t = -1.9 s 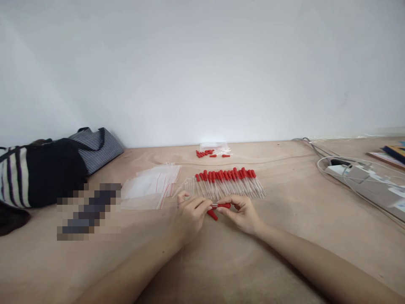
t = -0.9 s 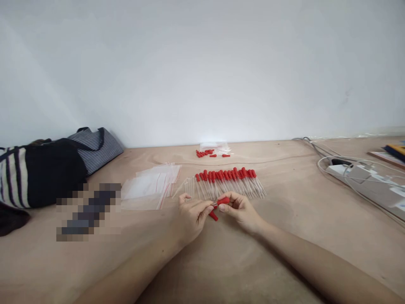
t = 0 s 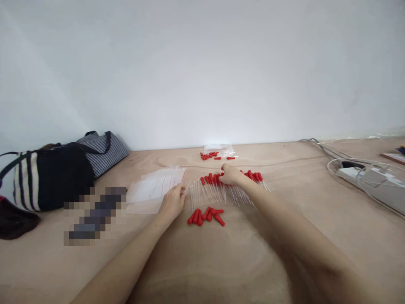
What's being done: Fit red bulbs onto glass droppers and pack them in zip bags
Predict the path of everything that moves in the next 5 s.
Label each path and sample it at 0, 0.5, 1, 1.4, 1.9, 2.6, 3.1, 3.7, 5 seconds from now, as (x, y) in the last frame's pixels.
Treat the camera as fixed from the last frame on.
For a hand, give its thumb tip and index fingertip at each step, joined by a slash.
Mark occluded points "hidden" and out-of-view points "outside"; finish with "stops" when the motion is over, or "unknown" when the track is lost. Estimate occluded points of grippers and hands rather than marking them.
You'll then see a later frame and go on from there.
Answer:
red rubber bulb: (218, 211) (218, 211) (218, 211) (231, 200) (231, 202) (231, 209) (233, 214) (238, 208) (237, 210)
clear glass dropper tube: hidden hidden (183, 187) (191, 188) (204, 197) (220, 209) stops
left hand: (184, 194)/(186, 192) (176, 198)/(184, 188) (183, 190)/(184, 188) (195, 192)/(195, 193) (202, 199)/(208, 197) (220, 211)/(224, 216) (221, 216)/(223, 222) (217, 211)/(219, 215) (218, 212)/(219, 220)
right hand: (222, 180)/(221, 171) (213, 207)/(215, 201) (213, 218)/(209, 205) (233, 201)/(237, 200) (231, 207)/(229, 203) (228, 215)/(225, 210) (228, 219)/(223, 216) (230, 212)/(231, 209) (228, 214)/(227, 210)

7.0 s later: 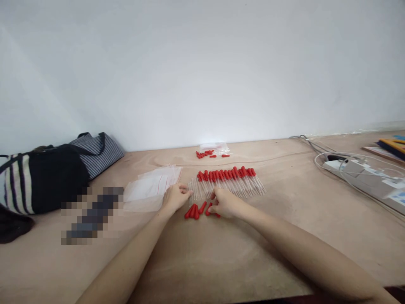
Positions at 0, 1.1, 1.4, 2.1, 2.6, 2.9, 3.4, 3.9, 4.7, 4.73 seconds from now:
red rubber bulb: (216, 214) (227, 199) (226, 202) (225, 205) (227, 207) (226, 204) (226, 207) (224, 196) (196, 181) (196, 180)
clear glass dropper tube: (189, 191) (192, 185) (213, 202) (215, 205) (215, 208) (214, 206) (215, 208) (214, 203) (202, 195) (202, 195)
left hand: (191, 192)/(187, 189) (189, 188)/(194, 188) (208, 206)/(212, 207) (209, 207)/(215, 208) (211, 211)/(217, 212) (212, 208)/(213, 207) (214, 210)/(214, 212) (213, 206)/(214, 212) (201, 189)/(203, 194) (200, 188)/(201, 193)
right hand: (209, 212)/(210, 201) (227, 203)/(231, 201) (224, 206)/(221, 203) (223, 209)/(219, 205) (219, 212)/(216, 208) (221, 213)/(220, 202) (220, 213)/(218, 209) (219, 206)/(217, 204) (203, 206)/(201, 202) (204, 205)/(202, 200)

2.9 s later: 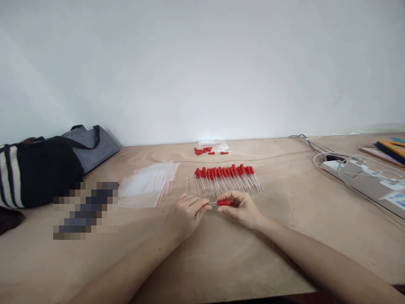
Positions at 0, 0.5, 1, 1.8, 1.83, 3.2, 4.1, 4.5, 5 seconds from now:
red rubber bulb: (223, 203) (224, 205) (222, 194) (193, 178) (193, 177) (198, 173) hidden hidden hidden
clear glass dropper tube: (211, 203) (212, 206) (211, 201) (199, 193) (199, 192) hidden hidden hidden hidden
red rubber bulb: hidden hidden hidden hidden hidden hidden (182, 198) (190, 190) (205, 196)
clear glass dropper tube: hidden hidden hidden hidden hidden (206, 187) (232, 181) (223, 189) (217, 195)
left hand: (209, 206)/(210, 205) (211, 208)/(211, 210) (210, 203)/(211, 210) (198, 186)/(200, 192) (197, 185)/(198, 190) (206, 196)/(206, 190) (184, 202)/(182, 201) (191, 194)/(189, 192) (206, 201)/(207, 197)
right hand: (218, 211)/(217, 200) (218, 211)/(215, 207) (216, 204)/(214, 202) (200, 204)/(198, 200) (201, 202)/(199, 198) (206, 185)/(200, 189) (231, 185)/(228, 184) (226, 192)/(220, 190) (223, 201)/(214, 196)

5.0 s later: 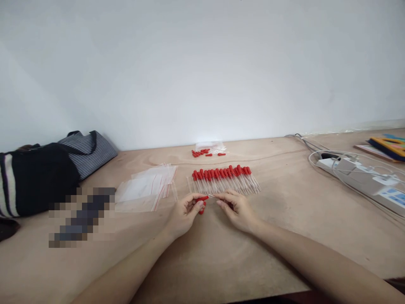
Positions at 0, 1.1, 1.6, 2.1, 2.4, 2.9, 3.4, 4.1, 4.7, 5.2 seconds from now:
red rubber bulb: (202, 198) (200, 212) (199, 208) (199, 207) (195, 199) (188, 173) (190, 174) (187, 178) stops
clear glass dropper tube: (214, 197) (213, 209) (212, 206) (212, 207) (209, 203) (191, 186) (193, 186) (192, 189) stops
red rubber bulb: (202, 210) (202, 210) (202, 210) (202, 210) (202, 210) (202, 210) (202, 210) (202, 210) (207, 208) (218, 201)
left hand: (203, 203)/(205, 199) (209, 213)/(213, 211) (209, 210)/(208, 205) (211, 211)/(208, 202) (205, 201)/(201, 197) (198, 178)/(189, 166) (197, 178)/(190, 166) (184, 183)/(184, 183) (186, 185)/(185, 185) (186, 185)/(189, 176)
right hand: (220, 202)/(212, 198) (222, 212)/(210, 212) (221, 209)/(213, 209) (218, 209)/(211, 209) (216, 207)/(208, 202) (218, 209)/(212, 201) (216, 212)/(211, 204) (207, 221)/(198, 211) (201, 213)/(201, 211) (219, 205)/(213, 202)

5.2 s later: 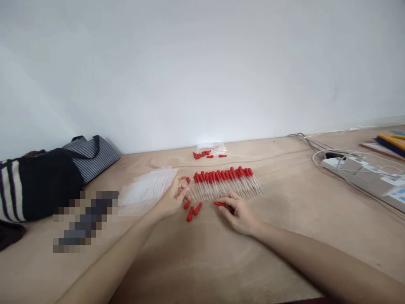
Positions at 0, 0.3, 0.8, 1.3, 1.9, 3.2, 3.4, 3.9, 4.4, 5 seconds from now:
red rubber bulb: (220, 203) (219, 203) (218, 206) (220, 208) (224, 207) (190, 176) (190, 179) stops
clear glass dropper tube: (187, 191) (207, 203) (210, 207) (210, 209) (212, 208) (183, 186) (186, 189) (188, 191) (192, 193) (192, 193)
red rubber bulb: (197, 209) (197, 209) (197, 209) (197, 209) (197, 209) (197, 209) (197, 209) (197, 209) (197, 209) (224, 196)
clear glass dropper tube: hidden hidden hidden hidden hidden hidden hidden hidden (179, 192) (184, 180)
left hand: (187, 188)/(190, 179) (200, 207)/(207, 209) (205, 210)/(210, 209) (209, 212)/(214, 211) (208, 209)/(210, 209) (187, 185)/(187, 189) (191, 185)/(192, 182) (189, 182)/(184, 183) (188, 188)/(183, 193) (185, 180)/(187, 185)
right hand: (221, 207)/(214, 205) (218, 206)/(213, 203) (217, 210)/(212, 208) (216, 212)/(210, 211) (219, 212)/(219, 209) (223, 202)/(223, 191) (224, 202)/(223, 193) (223, 206)/(220, 199) (195, 214)/(192, 210) (225, 199)/(219, 194)

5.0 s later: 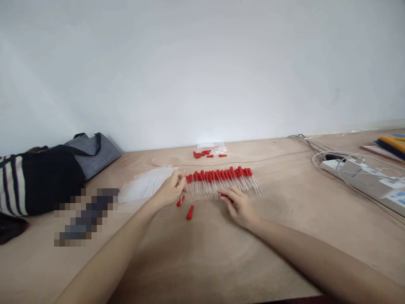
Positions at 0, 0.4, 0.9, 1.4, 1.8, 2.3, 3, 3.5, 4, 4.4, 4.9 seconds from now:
red rubber bulb: (223, 195) (221, 201) (220, 206) (223, 208) (223, 204) (224, 208) (215, 190) (182, 176) (179, 181) (184, 178) (184, 178)
clear glass dropper tube: (184, 178) (210, 201) (213, 206) (211, 209) (210, 205) (211, 209) (204, 195) (182, 190) (185, 193) (189, 190) (189, 190)
left hand: (185, 178)/(186, 184) (206, 203)/(209, 202) (209, 207)/(214, 207) (209, 213)/(217, 210) (210, 207)/(209, 203) (211, 208)/(210, 214) (202, 199)/(205, 200) (184, 188)/(184, 192) (189, 194)/(184, 196) (180, 190)/(175, 193) (176, 194)/(175, 189)
right hand: (223, 198)/(218, 193) (220, 204)/(219, 198) (219, 207)/(218, 206) (215, 214)/(213, 211) (216, 211)/(214, 202) (215, 212)/(215, 210) (223, 206)/(225, 182) (228, 199)/(227, 189) (227, 202)/(226, 193) stops

